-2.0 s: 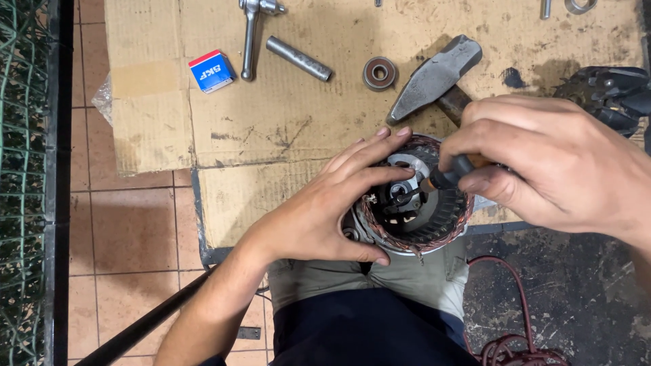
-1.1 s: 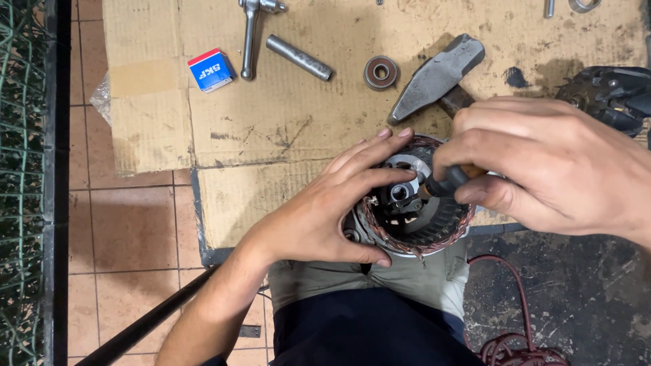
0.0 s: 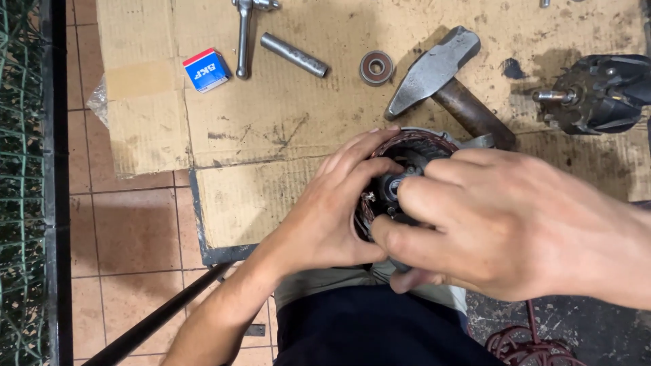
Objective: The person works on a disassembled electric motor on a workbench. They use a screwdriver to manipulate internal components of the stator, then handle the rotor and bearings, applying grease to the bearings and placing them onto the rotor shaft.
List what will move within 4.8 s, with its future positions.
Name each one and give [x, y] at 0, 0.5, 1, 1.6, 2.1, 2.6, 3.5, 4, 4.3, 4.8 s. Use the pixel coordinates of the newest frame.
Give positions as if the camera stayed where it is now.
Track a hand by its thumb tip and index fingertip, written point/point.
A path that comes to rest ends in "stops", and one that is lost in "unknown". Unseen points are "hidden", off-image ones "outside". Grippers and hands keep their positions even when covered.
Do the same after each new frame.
metal stator housing with copper windings: [409, 183] [414, 187] [421, 196] [424, 191] [425, 189] [454, 224] [445, 177] [454, 188] [456, 194] [434, 242]
screwdriver with black and orange T-handle: [401, 262] [405, 253] [586, 137] outside stops
left hand: [397, 240]/[397, 169] [396, 244]/[393, 179] [396, 285]/[368, 157] [386, 261]/[363, 159] [394, 255]/[380, 150] [408, 276]/[418, 248] [340, 176]/[406, 170] [347, 215]/[432, 209] [381, 274]/[439, 228] [384, 309]/[357, 179]
right hand: [392, 247]/[441, 237] [393, 275]/[394, 220] [529, 160]/[566, 145] outside [509, 142]/[473, 124] [644, 193]/[561, 168] [627, 150]/[518, 101] [592, 69]/[479, 96] [596, 60]/[487, 84] outside/[581, 161]

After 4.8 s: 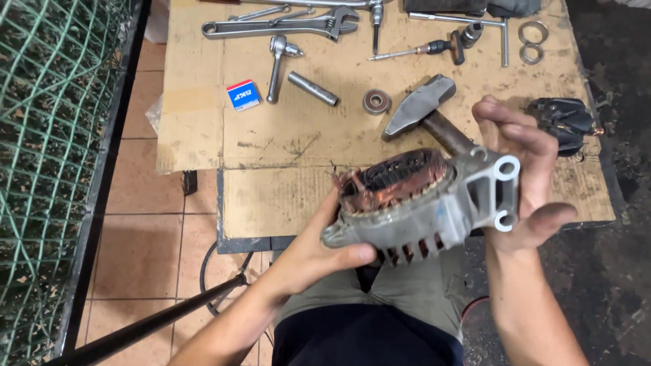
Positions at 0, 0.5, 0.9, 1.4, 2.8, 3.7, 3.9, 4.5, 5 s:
metal stator housing with copper windings: [409, 206] [346, 213] [267, 138] [273, 125] [277, 100] stops
small blue and red SKF bearing box: [244, 96] [244, 96] [244, 96] [244, 96] [277, 168] [283, 165] [281, 164] [280, 162] [274, 166]
black claw-pole rotor with shaft: [563, 124] [563, 124] [563, 124] [563, 124] [563, 124] [560, 129] [560, 127] [581, 135] [529, 149]
left hand: [369, 252]/[353, 171] [318, 271]/[295, 174] [249, 194]/[223, 103] [249, 174]/[229, 93] [283, 184]/[278, 154] [296, 195]/[289, 178] [298, 196]/[290, 179] [298, 196]/[290, 179] [453, 229]/[445, 138]
right hand: [572, 214]/[503, 138] [396, 236]/[416, 152] [325, 169]/[324, 102] [324, 154]/[316, 93] [344, 158]/[344, 81] [527, 145]/[588, 92] [534, 143]/[586, 94] [569, 149]/[620, 118] [590, 154]/[516, 115]

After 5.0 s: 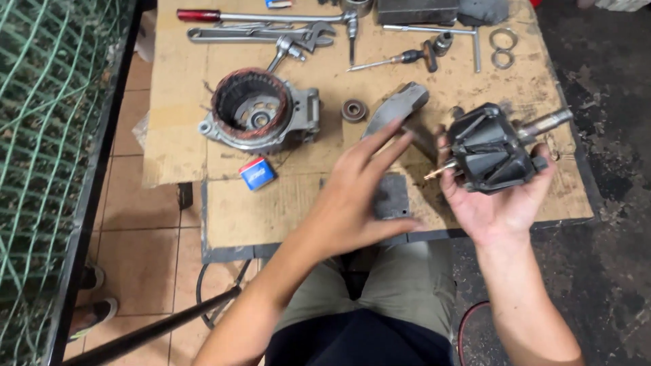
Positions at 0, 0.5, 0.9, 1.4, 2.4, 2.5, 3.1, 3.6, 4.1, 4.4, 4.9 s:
black claw-pole rotor with shaft: [490, 148] [409, 161] [374, 145] [371, 150] [374, 163] [372, 166] [370, 152] [369, 150] [370, 147] [370, 150] [398, 126]
left hand: [420, 229]/[405, 141] [402, 223]/[370, 130] [372, 195]/[341, 130] [369, 202]/[338, 130] [370, 167]/[345, 164] [366, 158]/[343, 163] [357, 136]/[338, 164] [356, 133]/[334, 155] [375, 197]/[356, 113] [378, 189]/[354, 116] [411, 171]/[389, 98]
right hand: [543, 151]/[477, 117] [455, 176]/[385, 160] [396, 162]/[367, 160] [374, 161]/[376, 134] [383, 200]/[385, 182] [383, 188]/[385, 189] [384, 158]/[399, 187] [381, 156]/[399, 188] [391, 155]/[393, 177] [378, 188]/[398, 160] [392, 176]/[427, 138]

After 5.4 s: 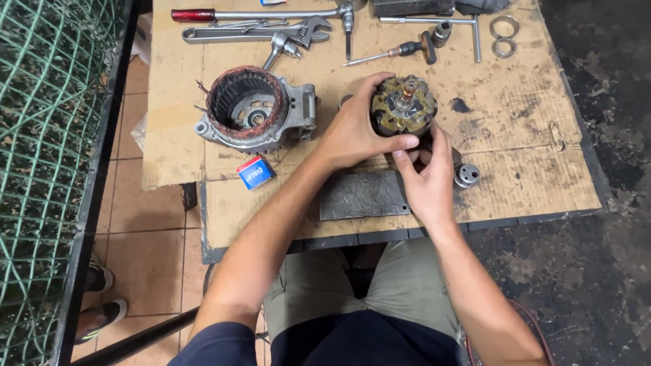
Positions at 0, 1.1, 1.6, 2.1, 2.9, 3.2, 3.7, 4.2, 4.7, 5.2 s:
small blue and red SKF bearing box: [255, 172] [255, 172] [255, 172] [255, 172] [255, 172] [255, 172] [266, 178] [283, 180] [259, 179] [251, 183]
black claw-pole rotor with shaft: [403, 108] [367, 146] [370, 152] [367, 153] [369, 154] stops
left hand: [413, 150]/[392, 78] [381, 180]/[355, 110] [382, 189]/[357, 113] [365, 182]/[350, 113] [367, 180]/[352, 121] [363, 189]/[344, 126] [281, 194]/[266, 175] [284, 187]/[283, 167] [248, 187]/[262, 179] [246, 185]/[248, 182]
right hand: [401, 151]/[431, 119] [379, 176]/[399, 157] [356, 200]/[399, 116] [353, 192]/[387, 106] [361, 194]/[387, 118] [363, 187]/[391, 116] [360, 188]/[393, 117] stops

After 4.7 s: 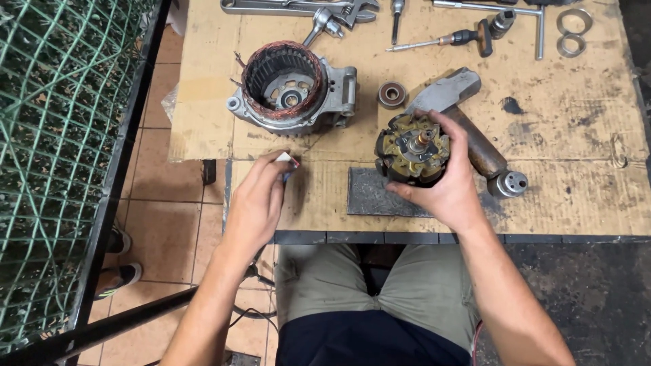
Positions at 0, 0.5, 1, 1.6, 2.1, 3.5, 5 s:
small blue and red SKF bearing box: [288, 165] [279, 169] [282, 169] [286, 176] [284, 177] [318, 166] [285, 160]
left hand: [277, 172]/[292, 166] [275, 170]/[277, 167] [275, 173]/[277, 167] [285, 189]/[291, 168] [283, 192]/[279, 181] [327, 180]/[324, 152] [331, 189]/[330, 162]

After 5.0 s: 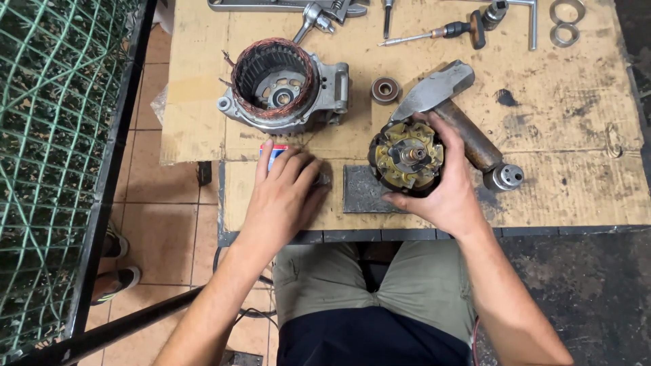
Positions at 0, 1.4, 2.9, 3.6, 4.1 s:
small steel bearing in clear plastic wrap: [321, 178] [374, 239] [370, 236] [363, 266] [363, 259]
left hand: [326, 188]/[324, 162] [355, 238]/[357, 236] [366, 255]/[363, 247] [372, 285]/[366, 261] [372, 275]/[370, 248]
right hand: [385, 199]/[433, 121] [370, 249]/[372, 222] [375, 248]/[383, 237] [374, 267]/[375, 262] [385, 258]/[390, 249]

